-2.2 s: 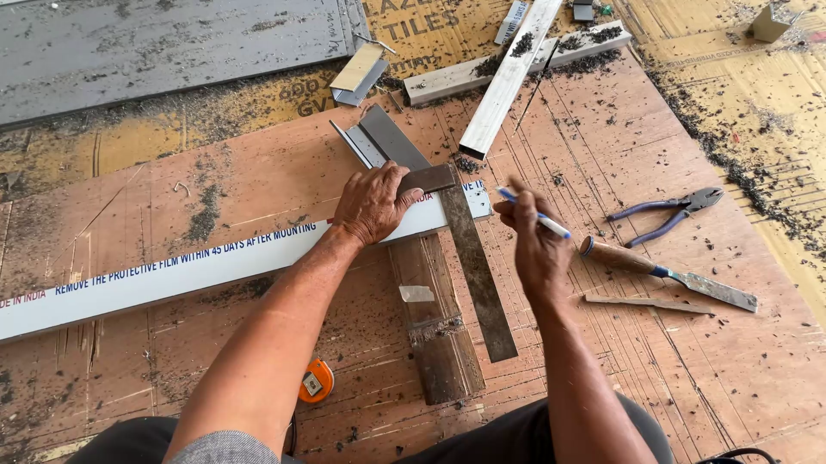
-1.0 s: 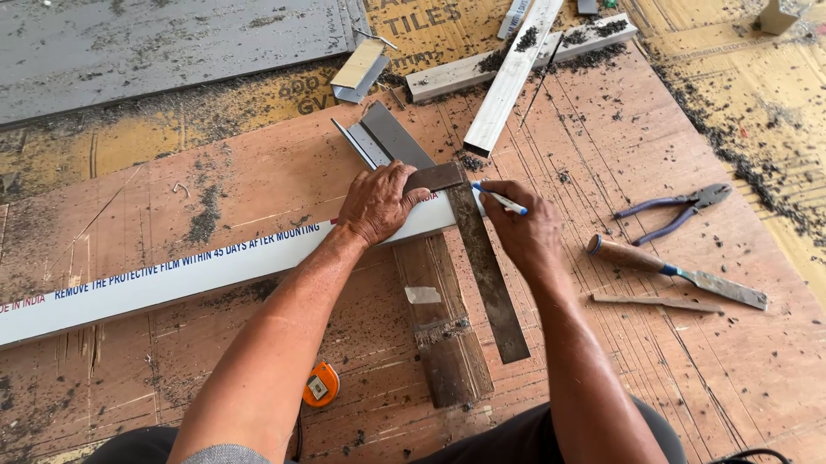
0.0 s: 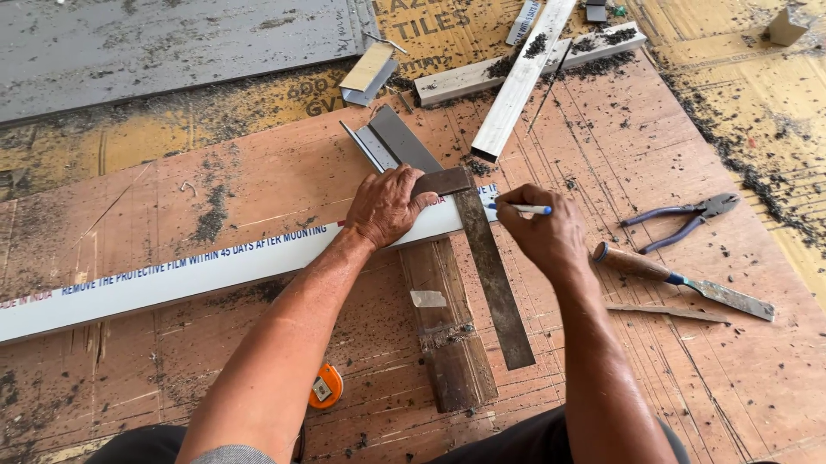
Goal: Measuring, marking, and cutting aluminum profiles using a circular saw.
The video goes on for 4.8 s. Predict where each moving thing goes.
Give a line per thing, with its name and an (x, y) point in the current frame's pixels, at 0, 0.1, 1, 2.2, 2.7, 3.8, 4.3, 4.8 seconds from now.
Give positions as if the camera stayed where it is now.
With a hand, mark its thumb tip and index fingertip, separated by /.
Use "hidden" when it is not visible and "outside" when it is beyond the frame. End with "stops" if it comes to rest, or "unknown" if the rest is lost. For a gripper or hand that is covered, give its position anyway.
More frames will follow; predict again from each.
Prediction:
metal try square: (485, 258) (485, 257) (472, 261) (451, 260) (482, 272) stops
blue and white pen: (523, 208) (513, 203) (522, 214) (522, 228) (522, 233) (562, 252) (546, 252) (542, 248)
long white aluminum profile with printed film: (245, 263) (244, 263) (251, 262) (248, 279) stops
left hand: (435, 199)/(418, 174) (435, 197)/(418, 174) (435, 195)/(396, 189) (406, 195)/(370, 187) (434, 199)/(406, 197) (437, 203)/(411, 192) stops
right hand: (499, 204)/(501, 198) (495, 204)/(497, 199) (507, 200)/(498, 193) (499, 232)/(498, 203) (497, 236)/(498, 206) (542, 236)/(537, 231) (530, 237)/(523, 231) (527, 235)/(522, 230)

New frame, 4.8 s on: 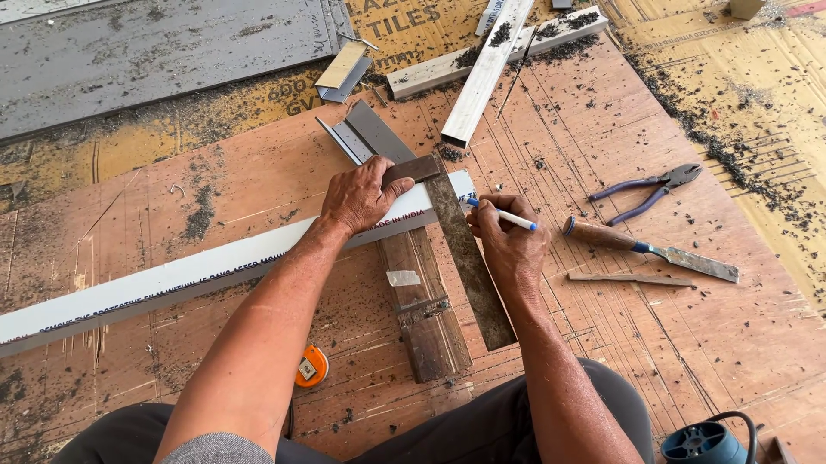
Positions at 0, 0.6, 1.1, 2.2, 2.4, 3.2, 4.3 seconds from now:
blue and white pen: (502, 214) (496, 207) (504, 197) (493, 188) (517, 193) hidden hidden
left hand: (409, 182)/(389, 174) (410, 182)/(390, 174) (410, 182)/(389, 173) (410, 182)/(387, 176) (409, 181)/(387, 171) (409, 183)/(386, 175) (426, 230)/(383, 164)
right hand: (486, 202)/(484, 199) (480, 199)/(479, 196) (485, 195)/(485, 194) (471, 190)/(484, 193) (492, 199)/(500, 204) (458, 216)/(453, 229) (473, 207)/(475, 221)

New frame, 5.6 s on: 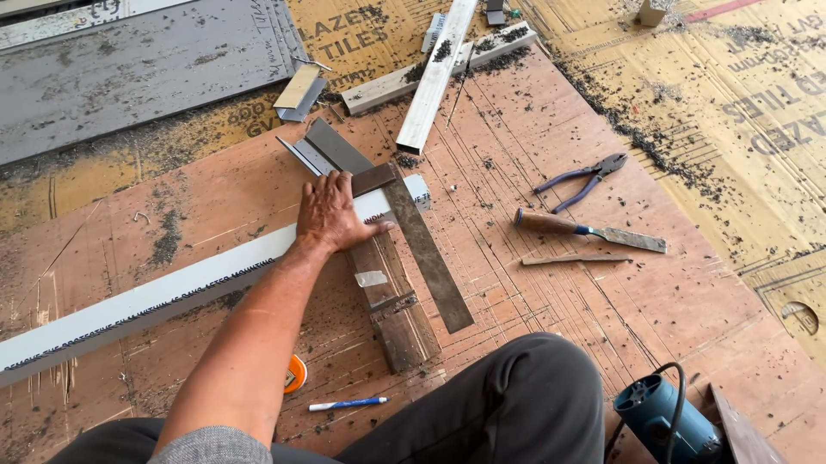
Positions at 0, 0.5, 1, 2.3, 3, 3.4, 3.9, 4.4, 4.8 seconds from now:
long white aluminum profile with printed film: (213, 276) (212, 279) (212, 280) (207, 277) (212, 278) (211, 280) (211, 280) (224, 280) (231, 276)
blue circular saw: (687, 425) (687, 425) hidden (643, 273) (643, 273) (643, 273) (653, 276) (630, 202) (534, 210)

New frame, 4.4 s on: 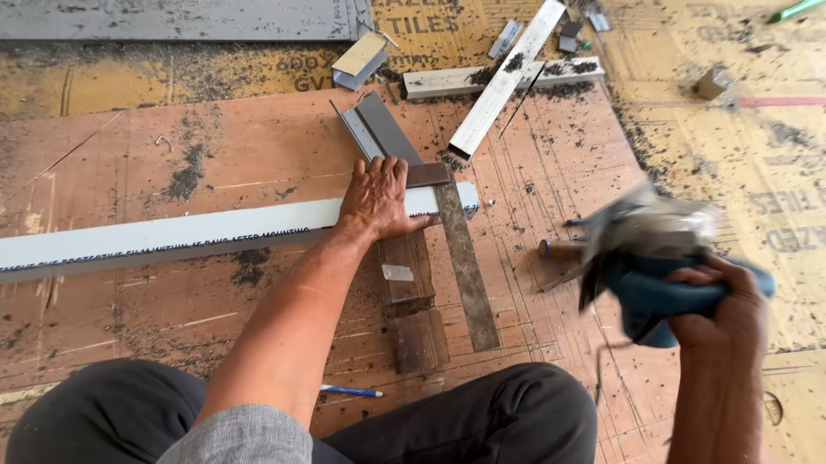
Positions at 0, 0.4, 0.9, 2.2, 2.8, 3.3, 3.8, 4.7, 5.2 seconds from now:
blue circular saw: (661, 268) (581, 251) (549, 249) (545, 241) (541, 235) (538, 229) (535, 223) (530, 211) (525, 204)
right hand: (717, 262)/(713, 257) (635, 225)/(622, 221) (616, 196)/(576, 222) (602, 188)/(584, 224) (594, 180)/(582, 219) (591, 171)/(579, 211) (589, 164)/(577, 205) (584, 150)/(572, 191) (579, 141)/(568, 183)

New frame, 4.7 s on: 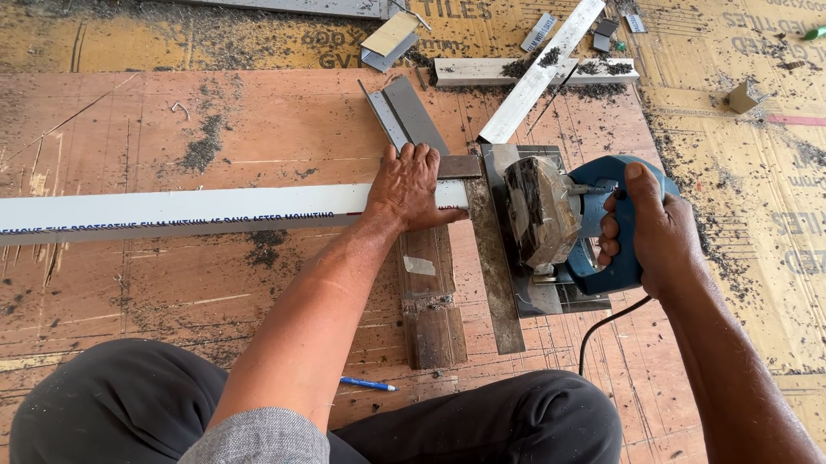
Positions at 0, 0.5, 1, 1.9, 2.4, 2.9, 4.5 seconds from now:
metal try square: (489, 244) (490, 244) (489, 243) (488, 243) (485, 245) (483, 249) (472, 224)
long white aluminum profile with printed film: (245, 209) (243, 207) (241, 206) (237, 205) (239, 207) (250, 212) (228, 223)
blue circular saw: (573, 224) (569, 216) (565, 206) (551, 174) (555, 155) (712, 282) (691, 408)
left hand: (466, 222)/(425, 159) (464, 221)/(425, 159) (464, 220)/(424, 159) (463, 221)/(425, 158) (461, 221)/(424, 160) (454, 224)/(423, 156) (451, 187)/(420, 159)
right hand: (635, 165)/(613, 206) (631, 155)/(610, 197) (625, 142)/(606, 186) (609, 107)/(592, 152) (622, 87)/(593, 128) (791, 288)/(782, 300) unknown

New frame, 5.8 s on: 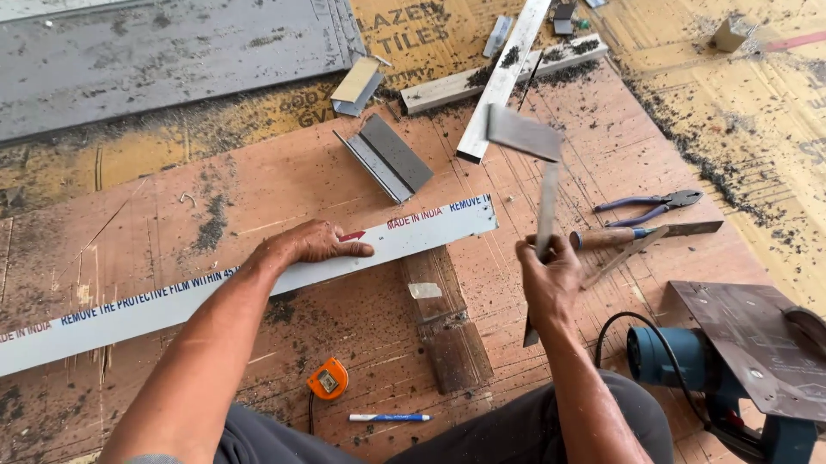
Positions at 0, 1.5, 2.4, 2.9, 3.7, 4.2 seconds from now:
metal try square: (545, 213) (465, 247) (458, 253) stops
left hand: (368, 255)/(344, 255) (367, 272)/(345, 213) (407, 191)/(383, 183) (422, 194)/(408, 177) stops
right hand: (523, 244)/(530, 247) (473, 237)/(476, 241) (466, 238)/(460, 249) (461, 231)/(462, 233) stops

